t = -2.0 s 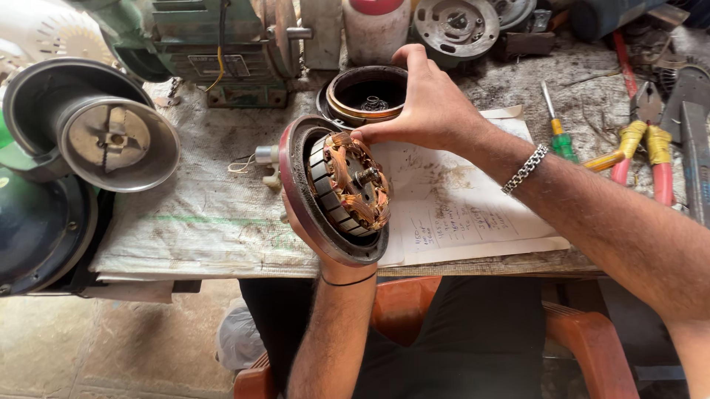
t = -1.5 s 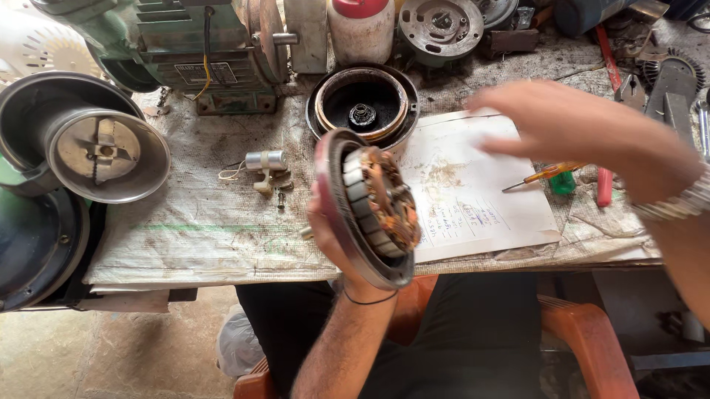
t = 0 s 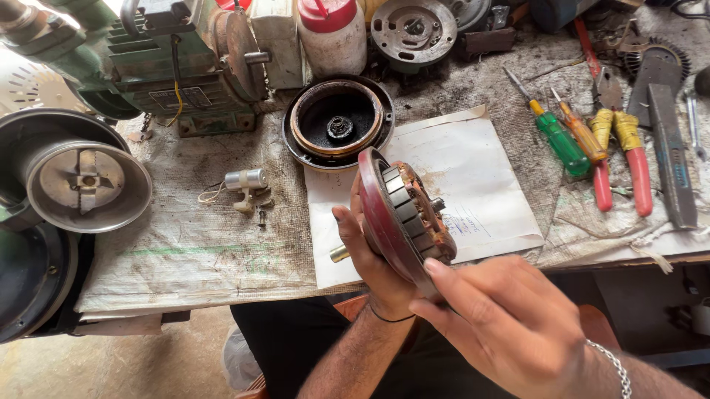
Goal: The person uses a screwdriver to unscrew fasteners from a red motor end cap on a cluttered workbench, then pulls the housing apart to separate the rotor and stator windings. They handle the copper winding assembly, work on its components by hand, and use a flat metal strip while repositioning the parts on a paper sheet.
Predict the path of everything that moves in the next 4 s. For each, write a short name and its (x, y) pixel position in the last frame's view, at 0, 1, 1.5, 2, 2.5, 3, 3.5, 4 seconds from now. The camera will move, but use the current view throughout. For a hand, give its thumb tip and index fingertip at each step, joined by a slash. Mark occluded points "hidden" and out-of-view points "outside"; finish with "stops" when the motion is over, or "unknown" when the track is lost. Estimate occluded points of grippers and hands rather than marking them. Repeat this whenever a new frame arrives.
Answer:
maroon motor end cap: (386, 222) (375, 239) (387, 225) (442, 165) (454, 161) (446, 147) (446, 136) (454, 111)
copper-wound stator with shaft: (422, 213) (417, 228) (415, 207) (475, 212) (473, 212) (463, 198) (456, 171) (469, 137)
hammer with wooden handle: (703, 82) (703, 82) (703, 82) (703, 82) (703, 82) outside outside (683, 249)
left hand: (332, 213)/(371, 158) (312, 219)/(375, 160) (335, 248)/(345, 174) (479, 227)/(359, 166) (488, 198)/(392, 125) (475, 171)/(383, 118) (466, 148)/(393, 90) (473, 120)/(411, 56)
right hand: (420, 304)/(436, 264) (438, 312)/(495, 156) (447, 273)/(464, 243) (497, 178)/(493, 147) (517, 177)/(520, 145) outside outside/(703, 135) (530, 237)/(543, 224)

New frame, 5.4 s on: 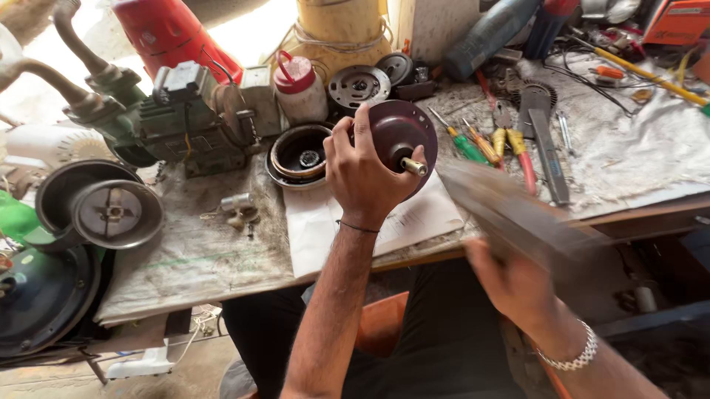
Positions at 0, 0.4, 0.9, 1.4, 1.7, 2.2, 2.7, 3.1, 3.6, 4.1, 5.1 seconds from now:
maroon motor end cap: (402, 142) (395, 144) (411, 138) (404, 137) (398, 147) (401, 147) (410, 143) (401, 147) (410, 148) (408, 175) (406, 176)
hammer with wooden handle: (513, 222) (556, 273) (483, 206) (467, 201) (597, 276) (532, 255) (467, 209) (565, 282) (460, 201) (600, 125) (604, 133)
left hand: (414, 147)/(361, 104) (410, 150)/(354, 109) (423, 149)/(365, 108) (418, 152)/(363, 111) (414, 152)/(358, 112) (418, 155)/(361, 117) (422, 157)/(367, 117) (418, 160)/(368, 120) (430, 165)/(376, 119) (419, 160)/(368, 130) (380, 141)/(365, 135)
right hand: (474, 244)/(485, 232) (472, 252)/(482, 233) (473, 244)/(484, 220) (475, 242)/(489, 224) (492, 255)/(501, 232) (480, 258)/(487, 236) (472, 255)/(493, 246) (496, 271)/(502, 242) (469, 247)/(481, 224) (606, 170)/(639, 154) (442, 170)/(446, 141)

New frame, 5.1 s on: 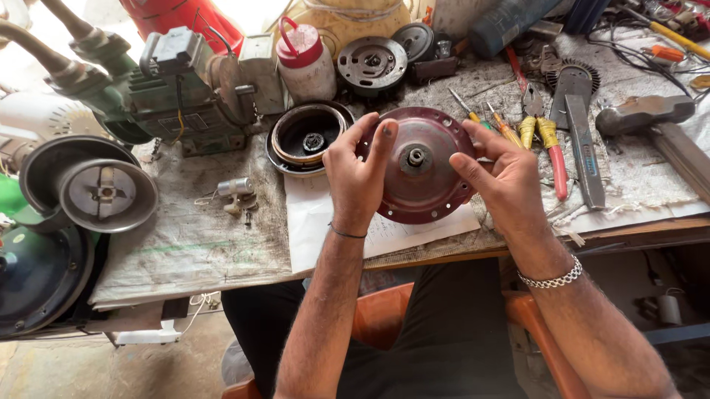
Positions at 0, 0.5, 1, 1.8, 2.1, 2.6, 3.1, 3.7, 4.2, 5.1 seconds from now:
maroon motor end cap: (417, 165) (418, 166) (426, 139) (324, 157) (320, 156) (296, 156) (252, 131) (302, 129) (304, 129) (300, 138)
copper-wound stator with shaft: (416, 157) (416, 157) (416, 157) (416, 157) (416, 157) (418, 179) (417, 180) (416, 178) (416, 180) (420, 184)
left hand: (390, 126)/(375, 117) (375, 114)/(384, 138) (397, 116)/(382, 94) (287, 180)/(331, 131) (299, 178)/(315, 134) (279, 190)/(286, 139) (290, 172)/(229, 118) (321, 170)/(265, 106) (326, 165)/(272, 109) (437, 233)/(377, 148)
right hand: (458, 160)/(465, 127) (470, 157)/(465, 125) (493, 161)/(494, 95) (399, 124)/(393, 75) (405, 156)/(409, 123) (423, 150)/(434, 135) (423, 147)/(432, 133) (417, 145)/(428, 132) (417, 147)/(429, 134) (447, 147)/(441, 131)

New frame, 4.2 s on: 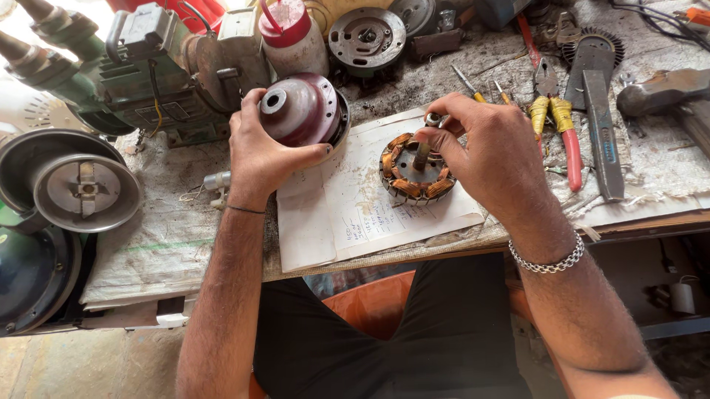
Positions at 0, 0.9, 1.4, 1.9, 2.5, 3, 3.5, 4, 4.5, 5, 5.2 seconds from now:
copper-wound stator with shaft: (417, 167) (421, 172) (421, 172) (424, 179) stops
left hand: (322, 151)/(262, 91) (440, 223)/(374, 133) (394, 215)/(358, 149) (437, 225)/(408, 177) (435, 227)/(414, 196) (412, 221)/(420, 202) (413, 215)/(422, 194) (408, 215)/(419, 198) (409, 213)/(415, 202) (410, 218)/(415, 207) (408, 211)/(411, 204)
right hand: (418, 131)/(431, 116) (451, 130)/(445, 112) (493, 166)/(477, 149) (468, 187)/(458, 172) (462, 203)/(446, 190) (440, 205)/(437, 189) (437, 198)/(431, 182) (435, 202)/(427, 188) (445, 206)/(444, 192) (452, 219)/(453, 213) (451, 233)/(451, 224)

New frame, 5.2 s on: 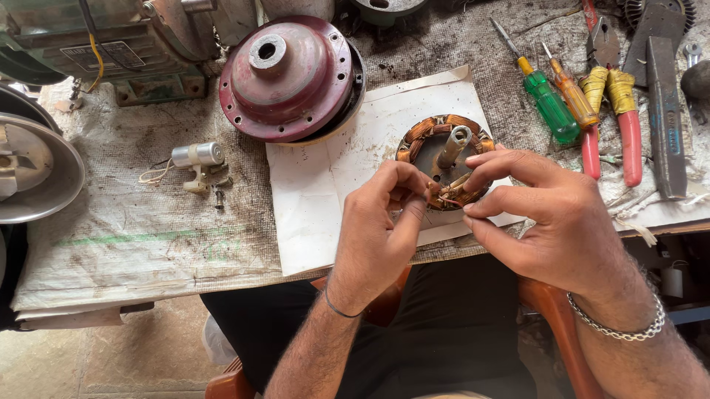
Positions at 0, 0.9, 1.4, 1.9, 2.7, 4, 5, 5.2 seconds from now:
copper-wound stator with shaft: (445, 160) (444, 157) (444, 158) (443, 157) (435, 149) (438, 160) stops
left hand: (423, 194)/(428, 185) (434, 198)/(441, 181) (430, 200)/(439, 185) (425, 202)/(432, 190) (427, 205)/(436, 173) (417, 190)/(417, 178) (416, 190)/(414, 183) (423, 195)/(421, 187)
right hand: (473, 221)/(475, 212) (463, 204)/(463, 186) (459, 206)/(456, 173) (450, 204)/(447, 185) (451, 189)/(449, 175) (541, 139)/(551, 123) (613, 140)/(625, 115) (611, 140)/(637, 109)

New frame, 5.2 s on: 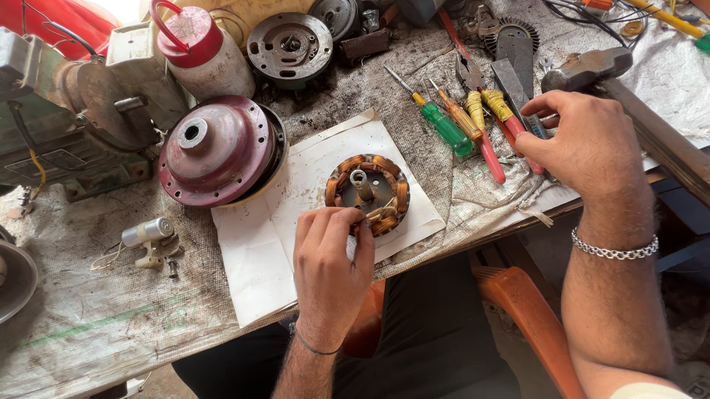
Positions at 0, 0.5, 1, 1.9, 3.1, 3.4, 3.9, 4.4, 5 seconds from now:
pliers with red and yellow handles: (486, 107) (486, 107) (494, 100) (527, 70) stops
flat red metal strip (hacksaw blade): (453, 33) (453, 33) (453, 33) (471, 67) (510, 62) (485, 64) (483, 66) (476, 62) (476, 85)
right hand: (518, 142)/(531, 113) (486, 166)/(511, 120) (505, 128)/(521, 121) (503, 127)/(506, 110) (557, 106)/(560, 93) (530, 110)/(529, 93) (514, 124)/(517, 92) (510, 110)/(506, 89) (525, 113)/(518, 102)

